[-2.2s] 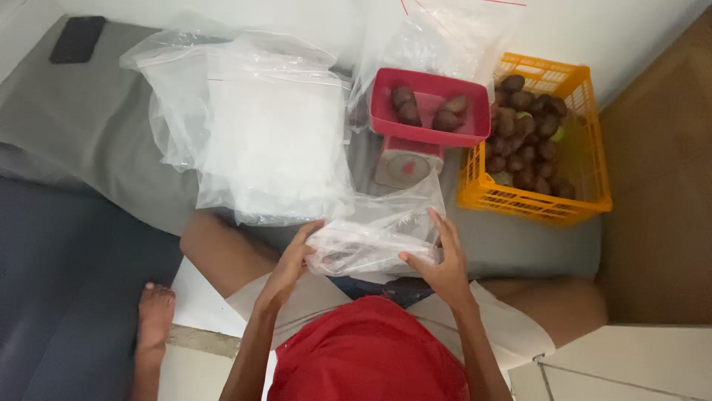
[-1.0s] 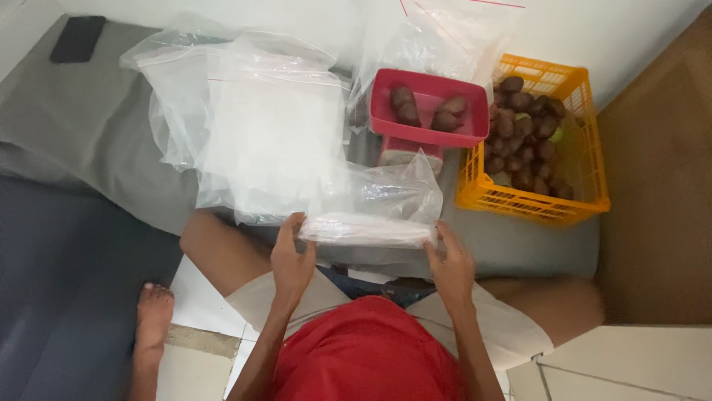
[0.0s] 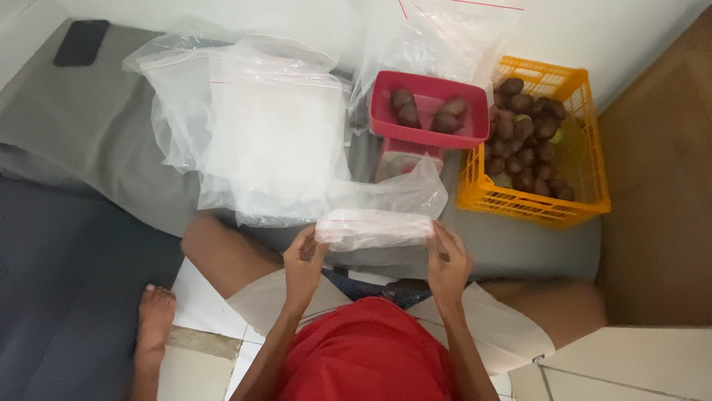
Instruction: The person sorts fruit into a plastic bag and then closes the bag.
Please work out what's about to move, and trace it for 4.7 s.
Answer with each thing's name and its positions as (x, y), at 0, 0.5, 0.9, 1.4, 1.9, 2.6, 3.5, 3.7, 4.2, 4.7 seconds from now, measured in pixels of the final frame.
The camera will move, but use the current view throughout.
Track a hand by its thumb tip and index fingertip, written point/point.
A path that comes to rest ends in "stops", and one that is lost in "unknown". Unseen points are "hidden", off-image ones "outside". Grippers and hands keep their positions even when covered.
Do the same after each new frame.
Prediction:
clear plastic zip bag: (376, 221) (373, 231) (370, 243) (370, 245) (372, 259) (375, 237) (377, 228) (373, 228) (373, 228) (371, 219)
left hand: (327, 238)/(323, 225) (321, 233)/(328, 229) (317, 237)/(326, 232) (310, 232)/(314, 238) (309, 231)/(307, 246) (312, 230)/(308, 249) (319, 235)/(318, 214) (318, 232)/(309, 208) (331, 254)/(320, 206) (313, 233)/(304, 213)
right hand: (428, 235)/(433, 222) (426, 240)/(425, 231) (428, 238)/(422, 235) (431, 242)/(423, 245) (436, 233)/(427, 245) (428, 255)/(423, 212) (431, 254)/(442, 211) (421, 262)/(439, 212) (424, 246)/(426, 216) (423, 238)/(439, 216)

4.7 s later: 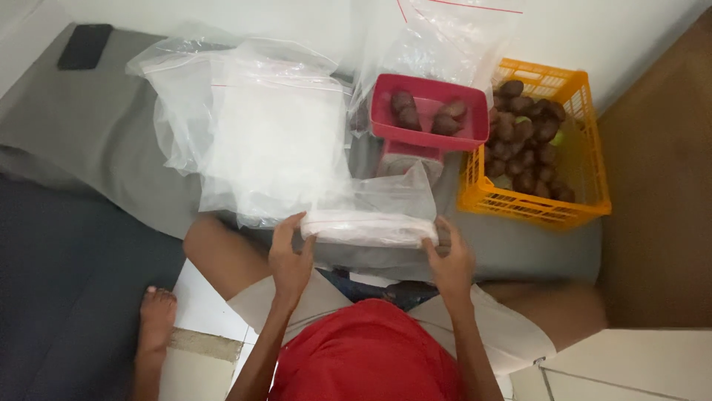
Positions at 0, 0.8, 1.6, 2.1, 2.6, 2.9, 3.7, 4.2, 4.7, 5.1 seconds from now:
clear plastic zip bag: (372, 221) (373, 236) (369, 247) (371, 240) (372, 229) (380, 228) (374, 225) (373, 219) stops
left hand: (313, 234)/(305, 214) (321, 236)/(325, 225) (305, 228)/(311, 232) (310, 227)/(298, 255) (311, 225)/(306, 223) (318, 230)/(321, 220) (318, 232)/(310, 192) (316, 229)/(310, 199) (318, 221)/(313, 206) (317, 223)/(320, 211)
right hand: (423, 240)/(440, 217) (431, 237)/(433, 227) (438, 238)/(433, 241) (430, 241)/(432, 214) (430, 249)/(430, 203) (439, 243)/(441, 198) (432, 250)/(436, 199) (417, 246)/(433, 200) (433, 220)/(439, 202) (430, 220)/(434, 207)

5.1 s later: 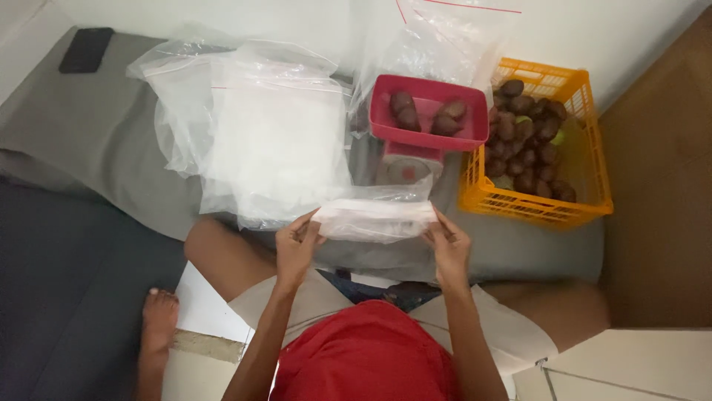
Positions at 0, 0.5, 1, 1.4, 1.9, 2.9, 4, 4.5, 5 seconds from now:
clear plastic zip bag: (375, 216) (374, 233) (369, 233) (369, 231) (384, 224) (399, 221) (404, 206) (407, 217) (399, 196)
left hand: (316, 224)/(320, 212) (308, 224)/(314, 226) (309, 213)/(300, 235) (317, 211)/(305, 233) (324, 217)/(316, 209) (357, 224)/(353, 197) (358, 206)/(366, 191) (354, 214)/(363, 197) (355, 198)/(360, 173)
right hand: (430, 221)/(434, 208) (437, 231)/(430, 229) (433, 230)/(428, 222) (423, 237)/(414, 213) (431, 230)/(442, 194) (448, 215)/(450, 200) (424, 228)/(432, 233) (368, 311)/(370, 315) (375, 268)/(376, 266)

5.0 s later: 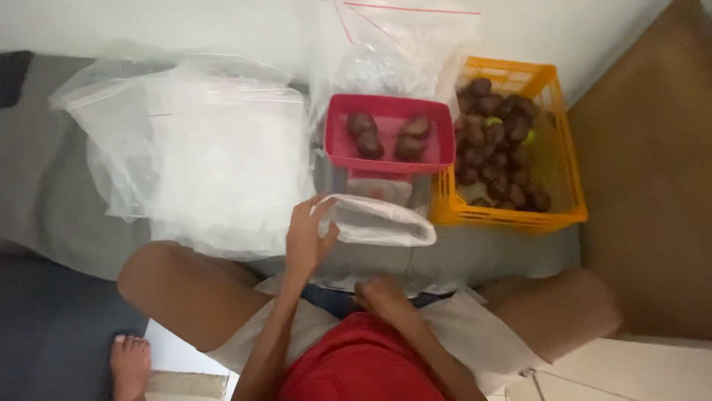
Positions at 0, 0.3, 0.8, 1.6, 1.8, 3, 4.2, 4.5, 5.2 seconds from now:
dark brown fruit: (369, 145) (369, 145) (369, 145) (369, 145) (369, 145) (386, 148) (345, 223) stops
left hand: (332, 226)/(336, 199) (335, 224)/(338, 198) (336, 219)/(342, 200) (337, 230)/(339, 197) (342, 231)/(345, 200) (343, 235)/(342, 202) (347, 238)/(340, 199) stops
right hand: (359, 295)/(360, 291) (412, 235)/(428, 225) (435, 227)/(438, 216) (417, 221)/(407, 211) (411, 176)/(406, 158) (382, 164)/(397, 136) (348, 230)/(353, 231) (353, 207)/(352, 198) (368, 132)/(373, 108)

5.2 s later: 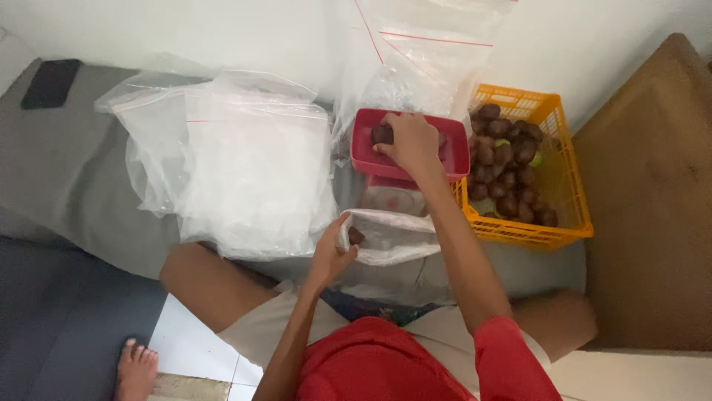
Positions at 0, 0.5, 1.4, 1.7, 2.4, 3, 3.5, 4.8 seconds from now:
round dark brown fruit: (383, 135) (391, 122) (363, 227) stops
dark brown oval fruit: (426, 158) (426, 158) (426, 158) (426, 158) (426, 157) (430, 143) (387, 231) (389, 235)
right hand: (379, 148)/(384, 125) (381, 133)/(403, 117) (366, 239)/(373, 223) (372, 238)/(371, 230) (431, 161)/(432, 147) (419, 151)/(430, 140) (384, 240)/(390, 229) (434, 157)/(438, 140)

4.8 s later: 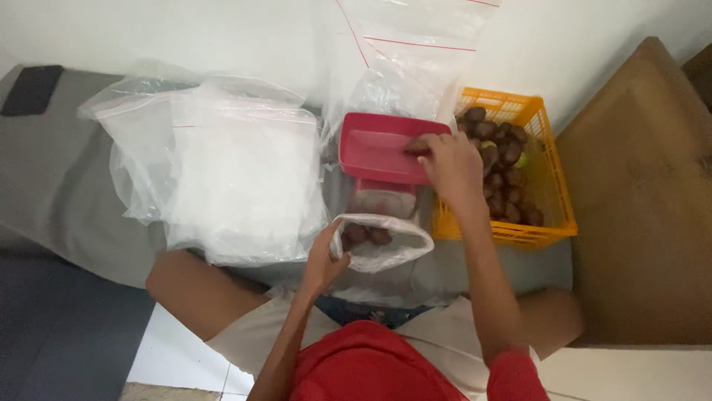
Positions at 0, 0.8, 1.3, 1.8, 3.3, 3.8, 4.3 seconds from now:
dark brown fruit: (345, 241) (345, 241) (345, 241) (345, 241) (353, 246) (352, 254) hidden
round dark brown fruit: (356, 233) (356, 233) (356, 233) (356, 233) (363, 239) (357, 249) (357, 255)
dark brown oval fruit: (379, 236) (379, 236) (379, 236) (379, 236) (383, 248) (379, 258) (379, 261)
lighter brown pointed fruit: (418, 145) (415, 150) (402, 157) (399, 241) (402, 246) (398, 254) (399, 260)
left hand: (349, 256)/(341, 217) (349, 256)/(341, 218) (347, 257)/(339, 220) (347, 256)/(341, 219) (338, 242)/(338, 238) (340, 247)/(330, 242) (322, 248)/(322, 244)
right hand: (420, 159)/(423, 142) (417, 159)/(427, 142) (403, 171)/(409, 153) (394, 249)/(407, 240) (425, 245)/(423, 248) (416, 256)/(424, 258) (429, 258)/(438, 258)

